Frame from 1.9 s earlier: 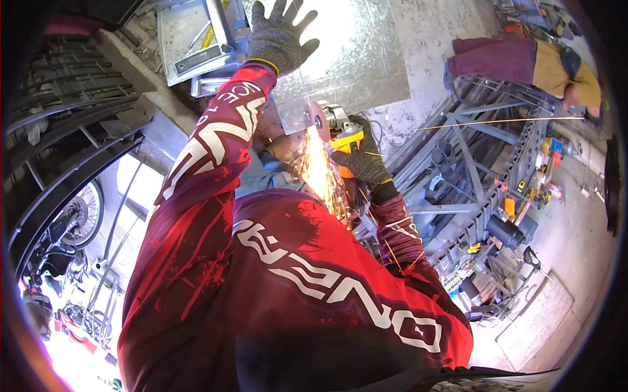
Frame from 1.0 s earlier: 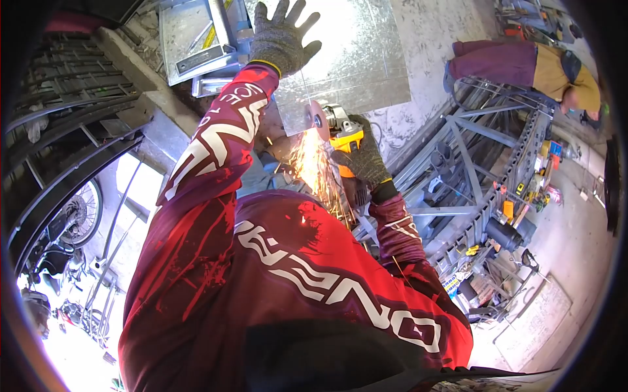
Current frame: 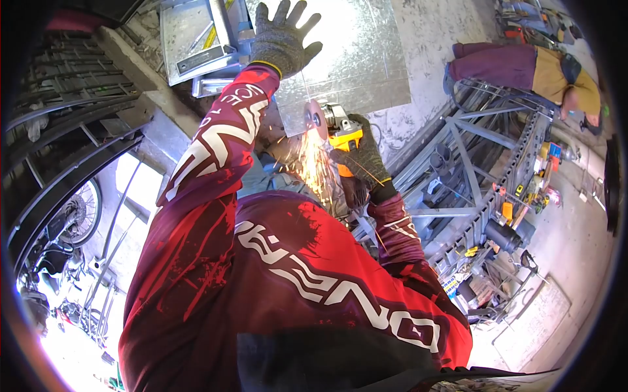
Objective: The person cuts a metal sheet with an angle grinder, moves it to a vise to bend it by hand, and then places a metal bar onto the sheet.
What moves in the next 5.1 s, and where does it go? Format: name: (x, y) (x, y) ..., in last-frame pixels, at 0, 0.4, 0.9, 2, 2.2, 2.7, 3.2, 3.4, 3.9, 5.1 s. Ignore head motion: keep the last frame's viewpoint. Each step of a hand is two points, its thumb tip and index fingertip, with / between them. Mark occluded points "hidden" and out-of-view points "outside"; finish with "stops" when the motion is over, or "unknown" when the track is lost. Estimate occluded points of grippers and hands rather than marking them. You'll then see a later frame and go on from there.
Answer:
galvanized metal sheet: hidden (331, 47) (331, 47) hidden hidden (334, 44) (340, 40) (335, 38) (308, 58) (310, 46)
orange and black angle grinder: (345, 144) (345, 135) (345, 143) (344, 139) (345, 139) (378, 176) (385, 210) (388, 211) (387, 216) (385, 197)
right hand: (331, 153)/(348, 117) (331, 145)/(349, 110) (333, 152)/(348, 117) (331, 150)/(350, 112) (331, 149)/(349, 113) (368, 178)/(391, 153) (382, 207)/(403, 189) (382, 211)/(407, 190) (384, 217)/(405, 196) (377, 198)/(402, 172)

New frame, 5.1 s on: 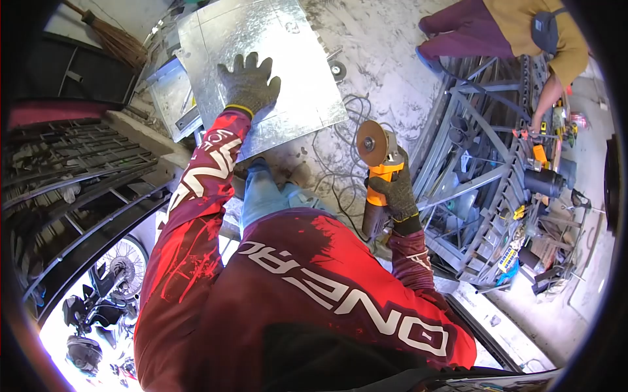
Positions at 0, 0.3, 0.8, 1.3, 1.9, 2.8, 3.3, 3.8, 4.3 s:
orange and black angle grinder: (381, 176) (373, 166) (367, 155) (361, 155) (359, 150) (358, 150) (358, 146) stops
left hand: (276, 75)/(268, 54) (283, 61)/(271, 39) stops
right hand: (372, 180)/(390, 146) (363, 172)/(378, 137) (356, 161)/(368, 129) (352, 162)/(361, 130) (349, 160)/(359, 127) (347, 159)/(359, 126) (347, 157)/(358, 123) stops

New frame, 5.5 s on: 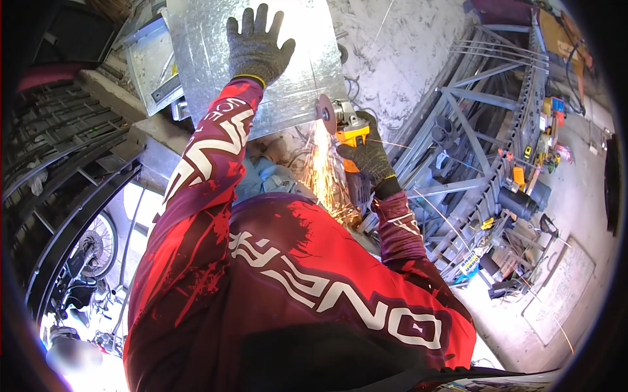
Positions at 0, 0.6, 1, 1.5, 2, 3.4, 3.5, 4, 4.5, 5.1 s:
galvanized metal sheet: (257, 43) (256, 44) (257, 45) (257, 43) (257, 43) (257, 42) (256, 42) (255, 44) (243, 46) (247, 64)
orange and black angle grinder: (352, 139) (352, 138) (350, 138) (351, 135) (351, 132) (350, 130) (349, 130) (392, 192) (373, 235) (369, 222)
left hand: (288, 39)/(279, 10) (288, 39)/(280, 10) (291, 39)/(283, 10) (290, 39)/(282, 10) (288, 39)/(280, 11) (288, 38)/(279, 10) (289, 39)/(280, 11) (286, 38)/(278, 8) (279, 42)/(274, 13) (280, 69)/(282, 40)
right hand: (338, 149)/(354, 116) (338, 146)/(353, 114) (337, 146)/(355, 113) (337, 144)/(355, 111) (336, 141)/(354, 108) (337, 139)/(352, 106) (339, 139)/(353, 107) (386, 189)/(405, 172) (373, 230)/(384, 224) (371, 216)/(383, 211)

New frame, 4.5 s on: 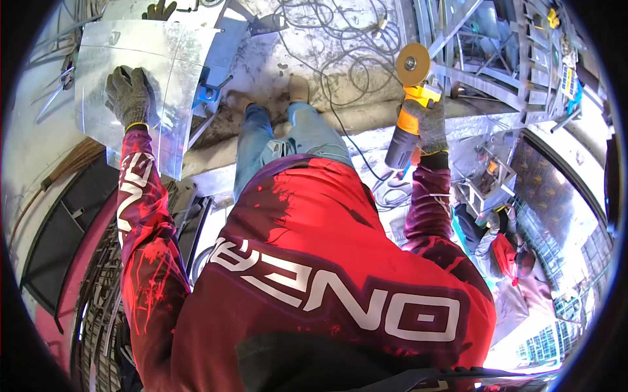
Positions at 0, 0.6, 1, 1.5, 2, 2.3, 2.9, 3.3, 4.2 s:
galvanized metal sheet: (145, 86) (156, 92) (157, 94) (160, 90) (150, 86) (150, 86) (150, 86) (150, 86) (146, 93)
orange and black angle grinder: (412, 108) (396, 95) (387, 83) (385, 87) (375, 50) (337, 27) outside outside outside
left hand: (139, 68)/(116, 65) (155, 79)/(133, 68) (160, 84)/(139, 72) (152, 88)/(140, 77) (328, 105)/(314, 79) (364, 100)/(362, 77) (336, 89)/(332, 62) (224, 55)/(205, 33) (145, 71)/(112, 92)
right hand: (405, 103)/(418, 85) (388, 87)/(407, 70) (378, 76)/(401, 51) (376, 81)/(393, 59) (366, 43)/(361, 32) (334, 14)/(327, 0) (303, 9)/outside outside outside

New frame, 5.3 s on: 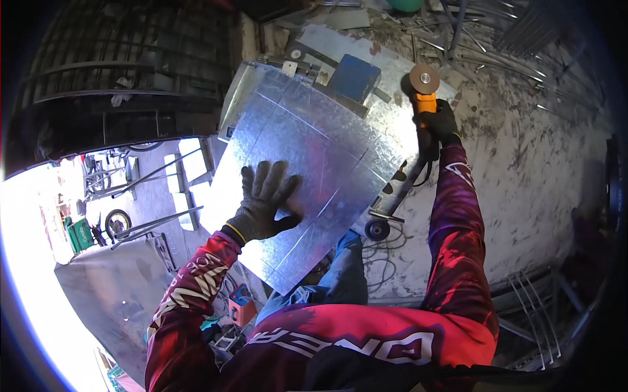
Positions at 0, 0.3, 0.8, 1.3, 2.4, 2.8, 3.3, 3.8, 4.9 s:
galvanized metal sheet: (294, 176) (295, 177) (294, 176) (302, 180) (302, 180) (302, 180) (302, 180) (295, 189) (267, 144)
orange and black angle grinder: (426, 110) (426, 110) (426, 122) stops
left hand: (297, 220)/(296, 178) (296, 219)/(296, 178) (296, 217)/(293, 177) (270, 188)/(282, 179) (187, 219)/(192, 214) (187, 210)/(189, 205) (205, 166)/(204, 152) (249, 154)/(254, 148) (164, 162)/(177, 147)
right hand: (418, 116)/(431, 103) (419, 116)/(439, 104) (429, 182)/(431, 171) (185, 301)/(178, 295) (139, 344)/(126, 326) (141, 342)/(124, 325) (329, 276)/(342, 269) (314, 255)/(324, 249) (333, 265)/(344, 260)

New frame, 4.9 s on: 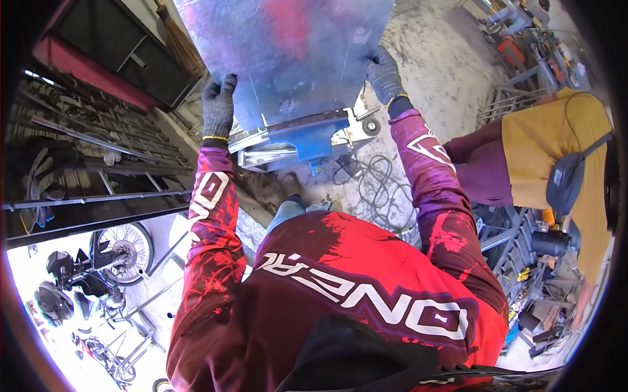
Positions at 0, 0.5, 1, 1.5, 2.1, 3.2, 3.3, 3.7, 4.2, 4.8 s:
galvanized metal sheet: (289, 44) (300, 38) (296, 44) (292, 40) (299, 41) (294, 117) (295, 118) (298, 115) (298, 117) (306, 124)
left hand: (232, 75)/(232, 76) (245, 76)/(246, 78) (242, 93)/(243, 91) (235, 93)/(236, 90) (239, 91)/(240, 88) (246, 120)/(247, 124) (247, 120)/(242, 123) (249, 124)/(244, 121) (259, 142)/(259, 142) (302, 173)/(307, 172)
right hand: (360, 58)/(360, 50) (372, 61)/(374, 57) (369, 72)/(369, 65) (367, 66)/(369, 60) (370, 66)/(374, 62) (342, 102)/(349, 92) (341, 99)/(351, 87) (354, 108)/(362, 97) (394, 170)/(397, 164) (363, 146)/(364, 147)

